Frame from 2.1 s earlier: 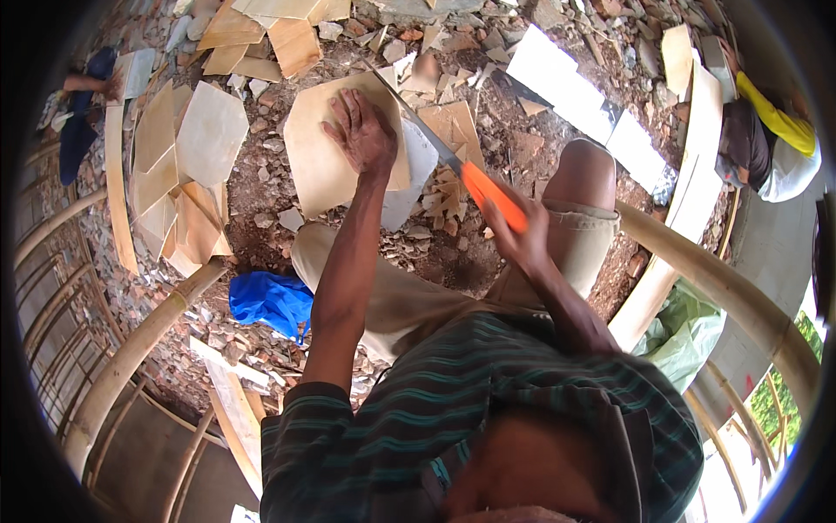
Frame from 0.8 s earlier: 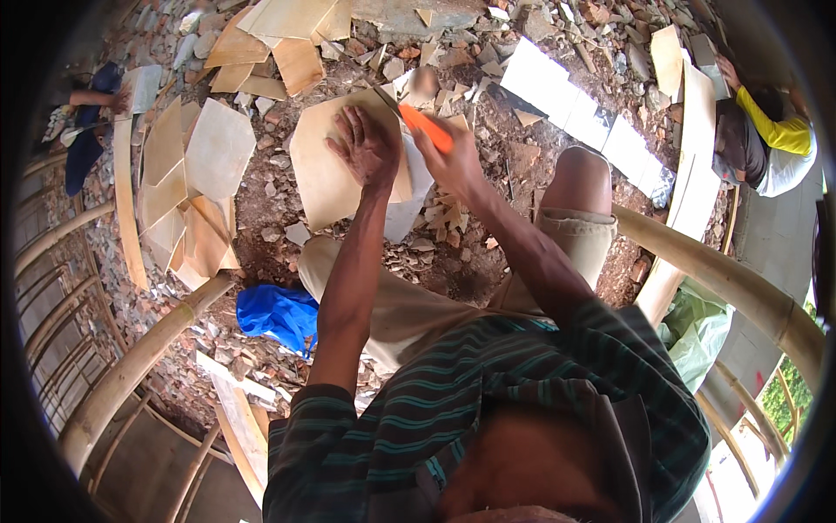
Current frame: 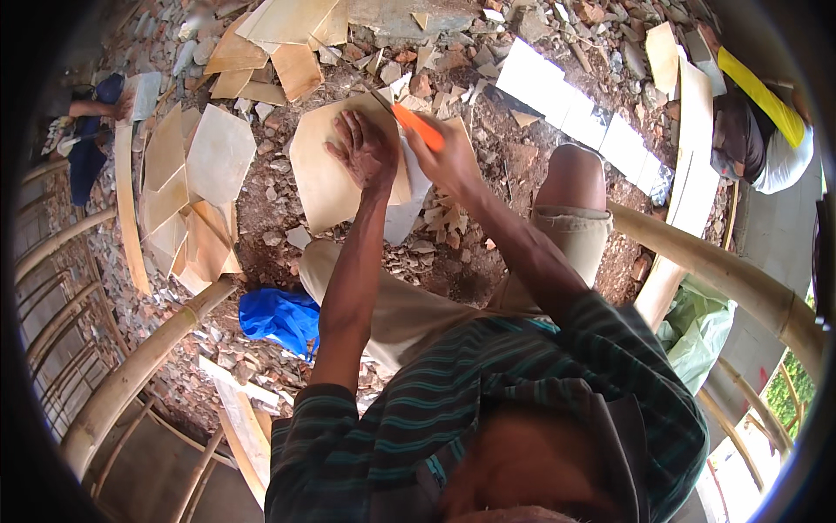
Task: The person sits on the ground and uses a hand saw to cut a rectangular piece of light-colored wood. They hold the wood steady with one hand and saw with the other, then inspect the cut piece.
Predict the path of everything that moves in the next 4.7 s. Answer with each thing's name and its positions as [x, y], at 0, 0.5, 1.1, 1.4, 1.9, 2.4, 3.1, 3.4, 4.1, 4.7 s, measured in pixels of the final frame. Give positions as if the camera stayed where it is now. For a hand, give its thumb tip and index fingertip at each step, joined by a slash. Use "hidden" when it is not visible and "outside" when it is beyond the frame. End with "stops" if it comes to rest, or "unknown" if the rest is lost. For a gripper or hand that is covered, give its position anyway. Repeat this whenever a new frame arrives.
hand saw with orange handle: [402, 115] [411, 129] [423, 136] [458, 77] [445, 109] stops
plywood panel with cut corners: [344, 160] [344, 160] [346, 161] [348, 160] [347, 147] [349, 140] [367, 118] [367, 118] [257, 107] [216, 120]
plywood panel with cut corners: hidden hidden hidden hidden hidden hidden hidden hidden [366, 138] [377, 156]
left hand: [378, 134]/[355, 112] [376, 134]/[355, 113] [376, 134]/[358, 116] [376, 129]/[357, 112] [363, 124]/[337, 110] [309, 163]/[305, 162] [304, 146]/[317, 139] [308, 149]/[322, 152] [222, 193]/[229, 188] [192, 206]/[192, 196]
right hand: [432, 157]/[434, 136] [430, 157]/[437, 138] [437, 160]/[443, 143] [460, 113]/[463, 90] [406, 134]/[407, 116] [396, 141]/[403, 128] [435, 136]/[433, 124] [437, 137]/[433, 123] [435, 135]/[436, 134] [431, 142]/[427, 134]

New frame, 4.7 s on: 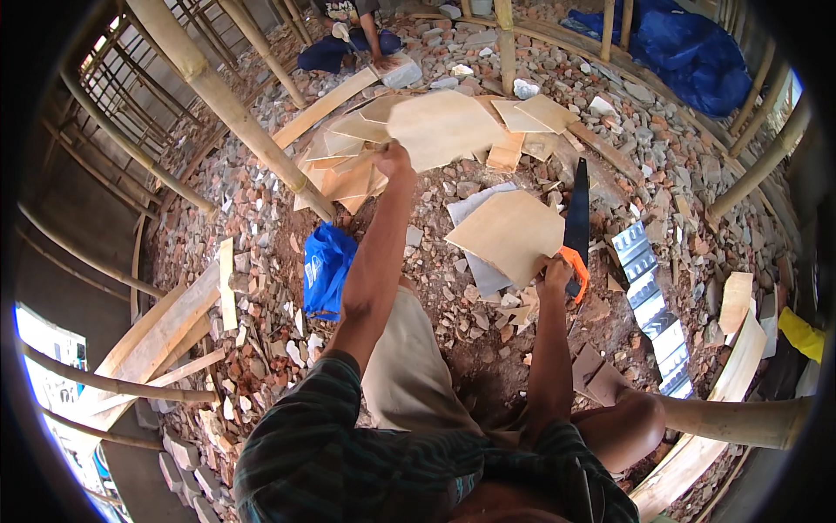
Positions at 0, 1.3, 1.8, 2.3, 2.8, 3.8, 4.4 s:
plywood panel with cut corners: [441, 128] [372, 137] stops
plywood panel with cut corners: [509, 235] [495, 237] [490, 238] [487, 238] [490, 250] stops
square plywood sheet: [517, 118] [517, 118] [517, 118] [517, 118] [517, 118] [521, 99] [528, 111]
left hand: [396, 137]/[399, 136] [505, 243]/[502, 222] [508, 232]/[502, 205] [525, 213]/[511, 187] [527, 223]/[512, 191] stops
right hand: [547, 255]/[549, 248] [523, 252]/[526, 261] [578, 200]/[569, 204] [539, 157]/[553, 146] [526, 149]/[532, 123] [534, 125]/[535, 112] [552, 130]/[551, 122]

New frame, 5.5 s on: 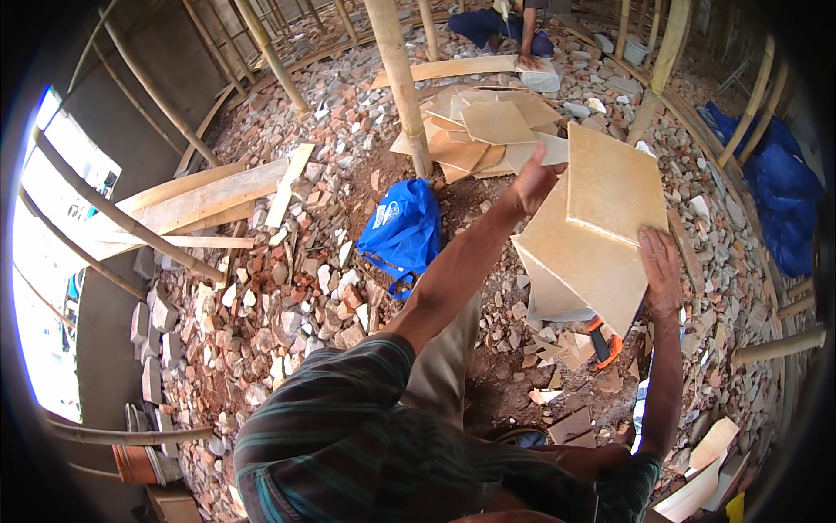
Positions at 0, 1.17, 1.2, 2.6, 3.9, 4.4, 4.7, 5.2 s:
plywood panel with cut corners: [546, 290] [546, 290] [546, 290] [573, 238] [577, 271] [581, 278] [584, 283] [584, 284]
square plywood sheet: [614, 186] [504, 159] [502, 164] [477, 289] stops
square plywood sheet: [584, 261] [619, 255] [623, 254] [651, 280] [615, 247] [615, 245] hidden hidden
left hand: [548, 145]/[584, 170] [471, 143]/[479, 146] [466, 145]/[473, 150] [528, 203]/[531, 205] [544, 239]/[537, 222] [577, 249]/[573, 223] [563, 262]/[549, 239] [552, 260]/[550, 252]
right hand: [642, 262]/[644, 232] [648, 283]/[645, 281] [652, 286]/[649, 284] [677, 313]/[676, 309] [608, 307]/[603, 301] [587, 311]/[583, 314] [603, 305]/[605, 302] [600, 322]/[607, 306]

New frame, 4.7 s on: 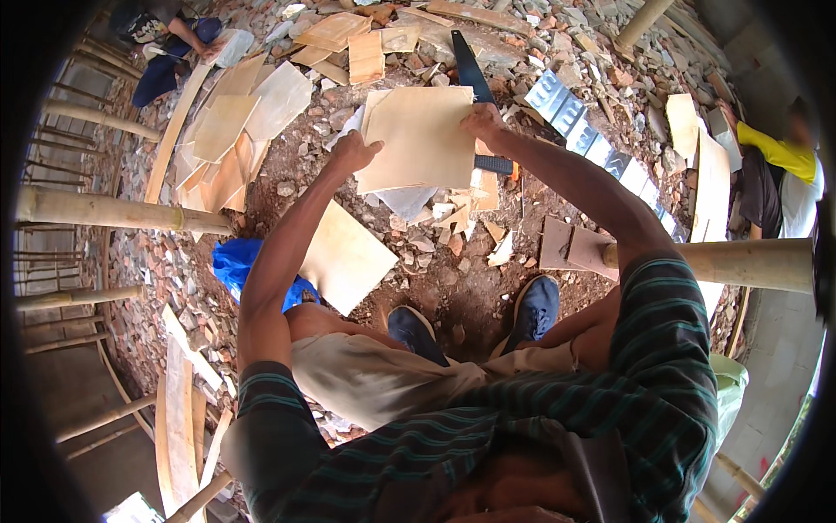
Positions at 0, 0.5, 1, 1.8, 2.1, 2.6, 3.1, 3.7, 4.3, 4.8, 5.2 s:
plywood panel with cut corners: [417, 140] [415, 143] [414, 144] [411, 146] [415, 146] [417, 147] [414, 148] [412, 146] [403, 153] [389, 168] [381, 173]
left hand: [383, 146]/[354, 144] [374, 157]/[366, 153] [372, 159]/[373, 148] [371, 154]/[365, 158] [370, 144]/[366, 152] [369, 147]/[364, 152] [366, 152]/[354, 153] [387, 209]/[359, 178] [376, 203]/[344, 180] [350, 214]/[351, 210] [356, 211]/[358, 211]
right hand: [460, 131]/[458, 127] [471, 148]/[462, 129] [467, 148]/[455, 129] [465, 149]/[453, 126] [469, 149]/[460, 132] [473, 151]/[470, 150] [474, 155]/[470, 127] [468, 142]/[467, 108] [462, 117]/[459, 112] [454, 143]/[442, 136] [450, 147]/[436, 127]

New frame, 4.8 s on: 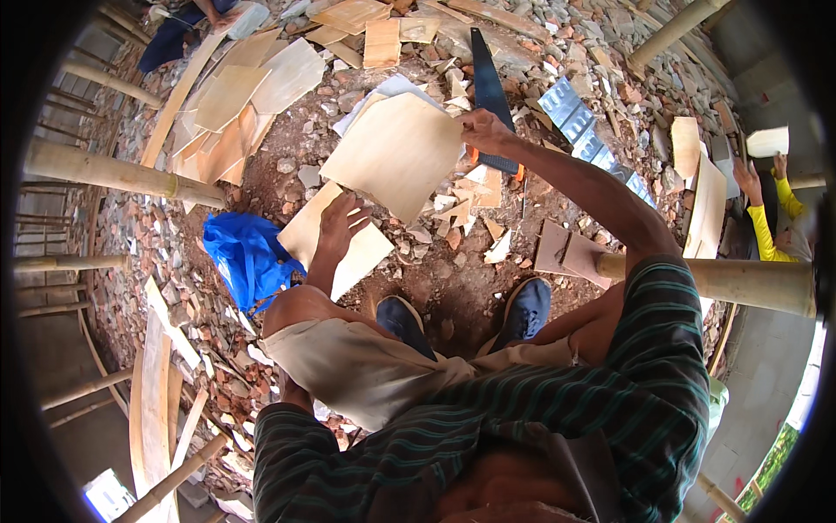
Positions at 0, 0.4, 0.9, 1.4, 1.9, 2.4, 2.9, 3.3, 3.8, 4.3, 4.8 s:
plywood panel with cut corners: [396, 154] [389, 158] [386, 157] [385, 158] [387, 158] [387, 150] [391, 142] [389, 135] [399, 125] [399, 120] [392, 121]
left hand: [350, 197]/[350, 193] [357, 194]/[359, 195] [361, 196]/[366, 194] [362, 195]/[365, 196] [362, 195]/[366, 196] [348, 174]/[350, 175] [347, 159]/[345, 159] [343, 147]/[338, 150] [349, 127]/[348, 128] [351, 118]/[347, 118] [350, 115]/[331, 110]
right hand: [463, 137]/[451, 129] [458, 141]/[445, 120] [448, 127]/[432, 117] [453, 129]/[435, 117] [443, 133]/[436, 120] [465, 150]/[453, 145] [461, 154]/[459, 151] [454, 153]/[453, 152] [448, 152]/[450, 156] [451, 155]/[455, 159] [494, 152]/[500, 159]

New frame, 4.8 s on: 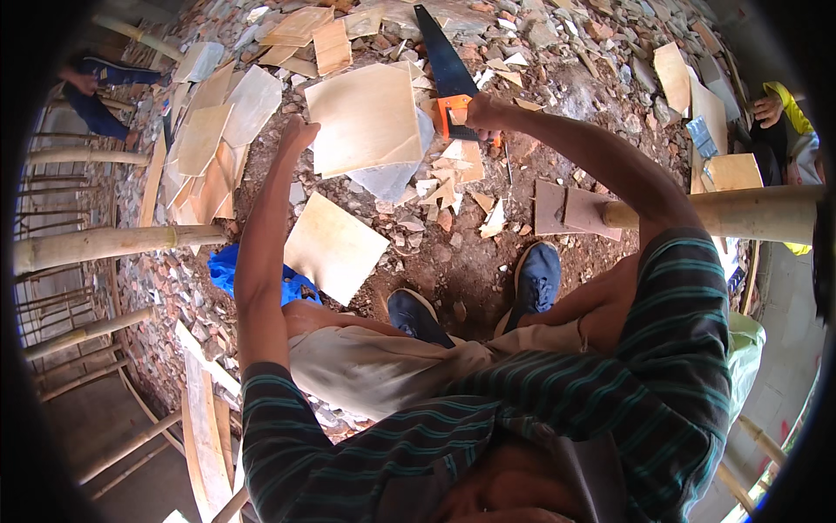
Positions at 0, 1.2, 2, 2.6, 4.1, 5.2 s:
plywood panel with cut corners: [362, 119] [354, 113] [356, 112] [362, 116] [360, 84] [581, 213]
left hand: [318, 125]/[300, 125] [340, 129]/[314, 102] [342, 126]/[335, 104] [352, 127]/[344, 113] [317, 67]/[319, 64] [504, 111]/[524, 81]
right hand: [467, 124]/[475, 129] [471, 155]/[469, 152] [501, 164]/[500, 162] [495, 170]/[495, 163] [484, 104]/[481, 100] [627, 233]/[625, 216]

